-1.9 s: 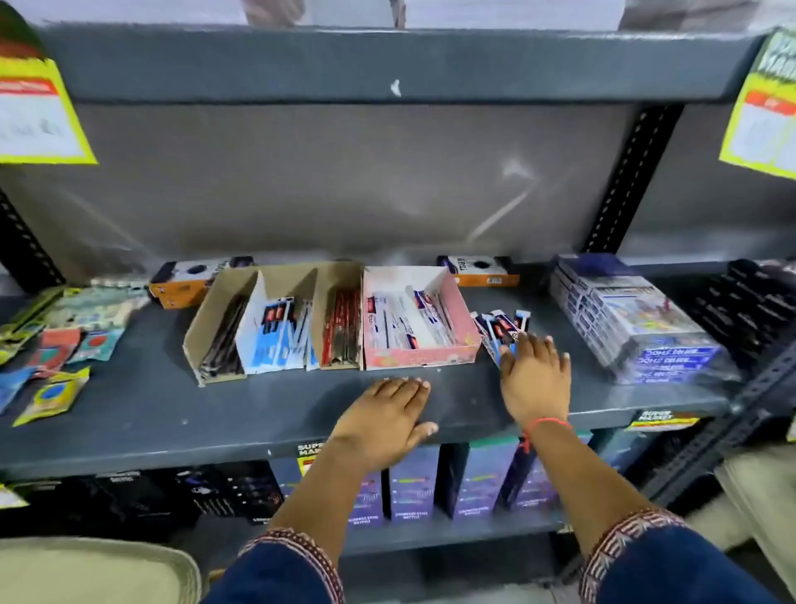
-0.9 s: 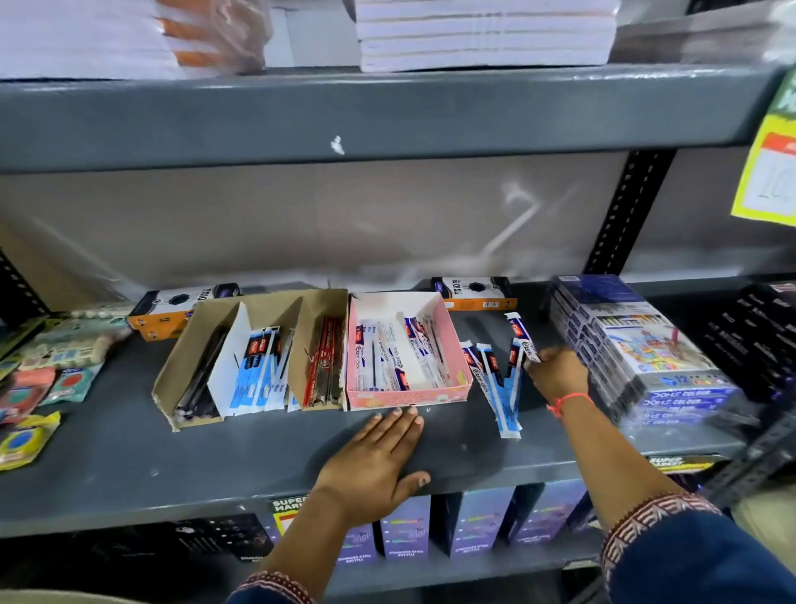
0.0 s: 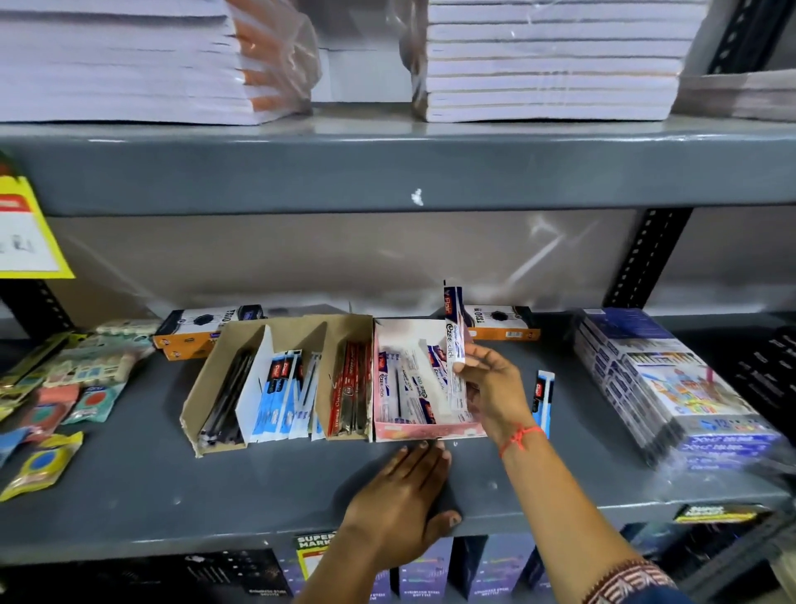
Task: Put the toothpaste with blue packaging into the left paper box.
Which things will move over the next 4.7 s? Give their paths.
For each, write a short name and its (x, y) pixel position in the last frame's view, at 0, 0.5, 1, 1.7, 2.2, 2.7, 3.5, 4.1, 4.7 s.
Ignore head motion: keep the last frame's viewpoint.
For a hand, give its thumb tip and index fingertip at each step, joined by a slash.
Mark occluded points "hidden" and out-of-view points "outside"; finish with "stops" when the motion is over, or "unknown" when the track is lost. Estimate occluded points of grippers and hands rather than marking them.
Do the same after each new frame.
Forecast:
white toothpaste pack: (455, 346) (435, 379) (446, 377) (449, 381) (449, 381) (449, 381) hidden hidden hidden
blue toothpaste pack: (524, 420) (524, 420) (524, 420) (524, 422) (514, 384) (510, 375) (306, 410) (273, 390) (272, 395)
left hand: (462, 519)/(456, 442) (455, 490)/(439, 482) (463, 503)/(444, 451) (464, 517)/(458, 441) (465, 517)/(455, 446) (455, 510)/(435, 480) (296, 483)/(287, 497) (274, 503)/(274, 476) (272, 502)/(270, 472)
right hand: (451, 375)/(453, 352) (445, 390)/(441, 377) (470, 379)/(456, 376) (520, 430)/(528, 436) (509, 395)/(515, 394) (501, 406)/(501, 410) (319, 428)/(321, 415) (283, 381)/(283, 379) (282, 375)/(281, 375)

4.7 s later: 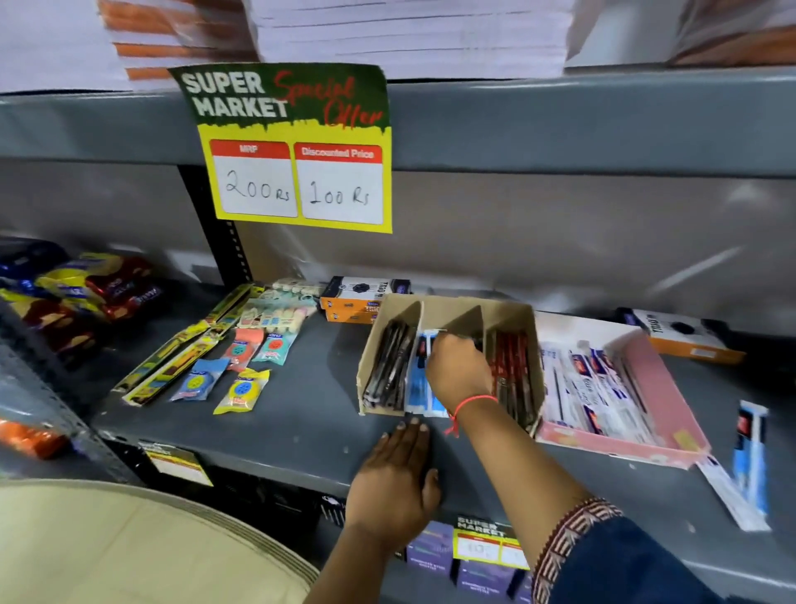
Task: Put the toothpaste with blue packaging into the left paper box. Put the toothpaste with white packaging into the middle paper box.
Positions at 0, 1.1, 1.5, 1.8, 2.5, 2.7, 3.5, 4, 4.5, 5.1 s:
white toothpaste pack: (730, 491) (717, 468) (770, 416) (793, 407) (769, 402) (696, 389) (624, 394) (634, 396) (634, 396) hidden
blue toothpaste pack: (750, 455) (750, 455) (750, 455) (750, 455) (750, 455) (750, 455) (750, 455) (757, 460) (760, 448) (790, 402)
left hand: (430, 475)/(422, 444) (681, 525)/(640, 522) (696, 536)/(660, 470) (700, 535)/(663, 463) (708, 555)/(667, 468) (732, 580)/(671, 467) (686, 562)/(642, 502) (700, 536)/(643, 518) (728, 553)/(664, 484) (704, 553)/(670, 470)
right hand: (449, 353)/(442, 353) (757, 476)/(737, 455) (745, 449)/(759, 443) (752, 453)/(774, 447) (733, 444)/(744, 438) (677, 412)/(694, 401) (624, 395)/(617, 403) (764, 481)/(771, 468) (749, 478)/(771, 488) (752, 450)/(786, 463)

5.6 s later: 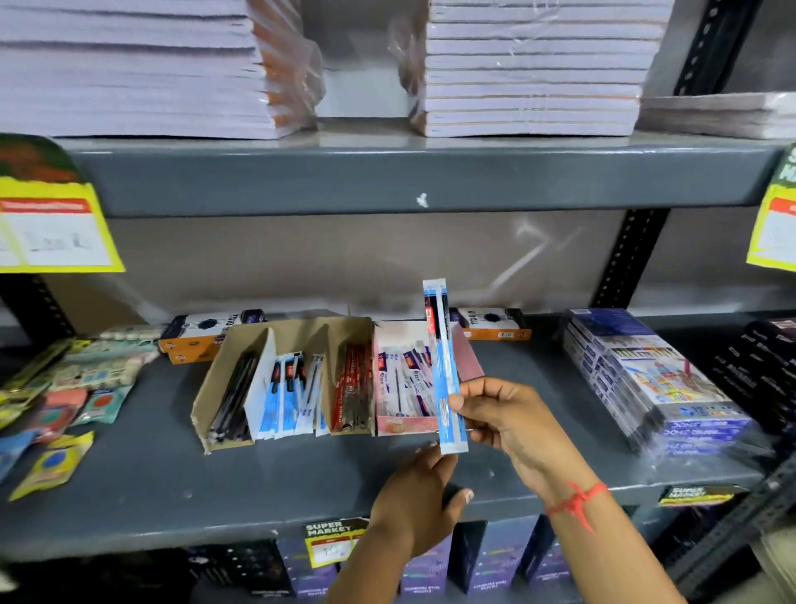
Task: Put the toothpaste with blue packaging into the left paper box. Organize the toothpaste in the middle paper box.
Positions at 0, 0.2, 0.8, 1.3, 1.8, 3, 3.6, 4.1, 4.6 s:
blue toothpaste pack: (444, 366) (364, 385) (267, 401) (274, 391) stops
left hand: (469, 483)/(457, 437) (402, 490)/(391, 457) (220, 470)/(218, 482) (215, 470)/(220, 475) (213, 471)/(221, 475) (212, 470)/(221, 476) (213, 479)/(218, 472) (222, 474)/(218, 479) (359, 501)/(350, 489)
right hand: (444, 401)/(448, 401) (372, 417)/(380, 403) (286, 414)/(276, 404) (279, 401)/(278, 400) (296, 395)/(302, 376) (280, 417)/(280, 386) (273, 403)/(303, 377) (275, 392)/(286, 356) (417, 393)/(410, 394)

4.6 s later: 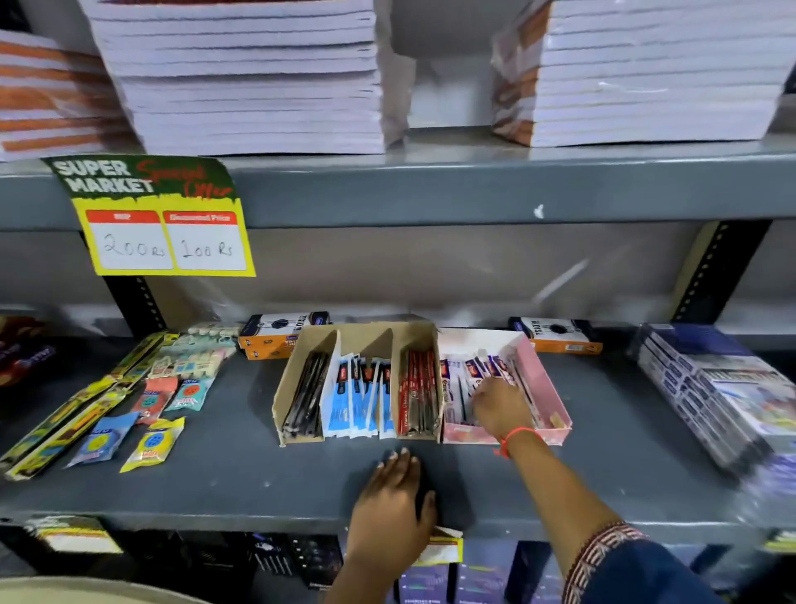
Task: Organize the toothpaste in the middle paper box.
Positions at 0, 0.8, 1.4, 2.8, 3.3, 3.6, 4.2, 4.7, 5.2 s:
white toothpaste pack: hidden hidden hidden hidden hidden hidden (463, 400) (471, 392) (488, 347)
left hand: (429, 508)/(416, 495) (432, 488)/(423, 479) (431, 487)/(420, 476) (430, 487)/(419, 474) (430, 486)/(419, 472) (430, 486)/(419, 472) (430, 486)/(421, 470) (431, 485)/(420, 469) (436, 487)/(424, 474)
right hand: (486, 403)/(478, 404) (462, 406)/(467, 392) (479, 403)/(470, 396) (486, 412)/(501, 405) (529, 389)/(520, 390) (480, 414)/(480, 406) (486, 404)/(453, 400) (478, 389)/(460, 388) (483, 334)/(485, 335)

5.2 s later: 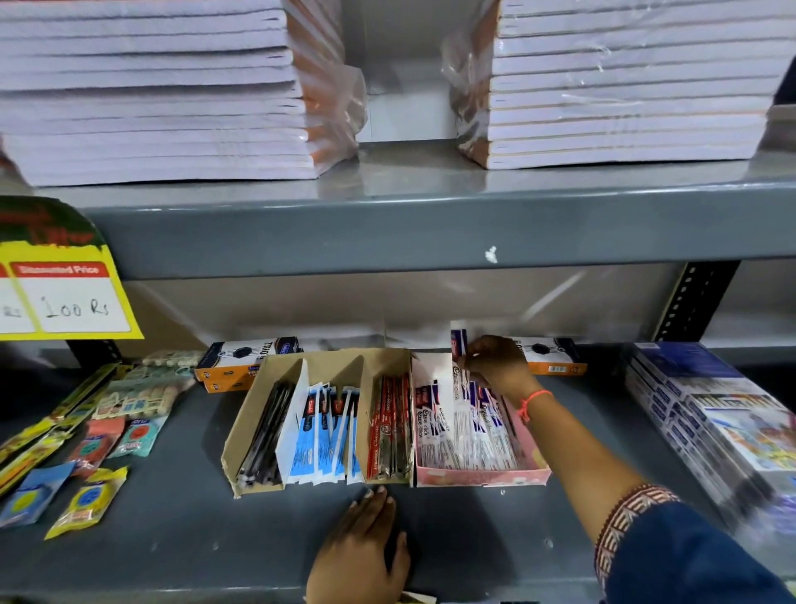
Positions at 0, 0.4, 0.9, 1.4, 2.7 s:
white toothpaste pack: (461, 380) (464, 419) (463, 412) stops
left hand: (407, 542)/(396, 523) (406, 547)/(398, 528) (403, 514)/(393, 517) (400, 543)/(392, 521) (404, 549)/(394, 533)
right hand: (458, 362)/(460, 365) (467, 400)/(463, 403) (462, 427)/(478, 412) (432, 433)/(430, 404) (513, 421)/(502, 405)

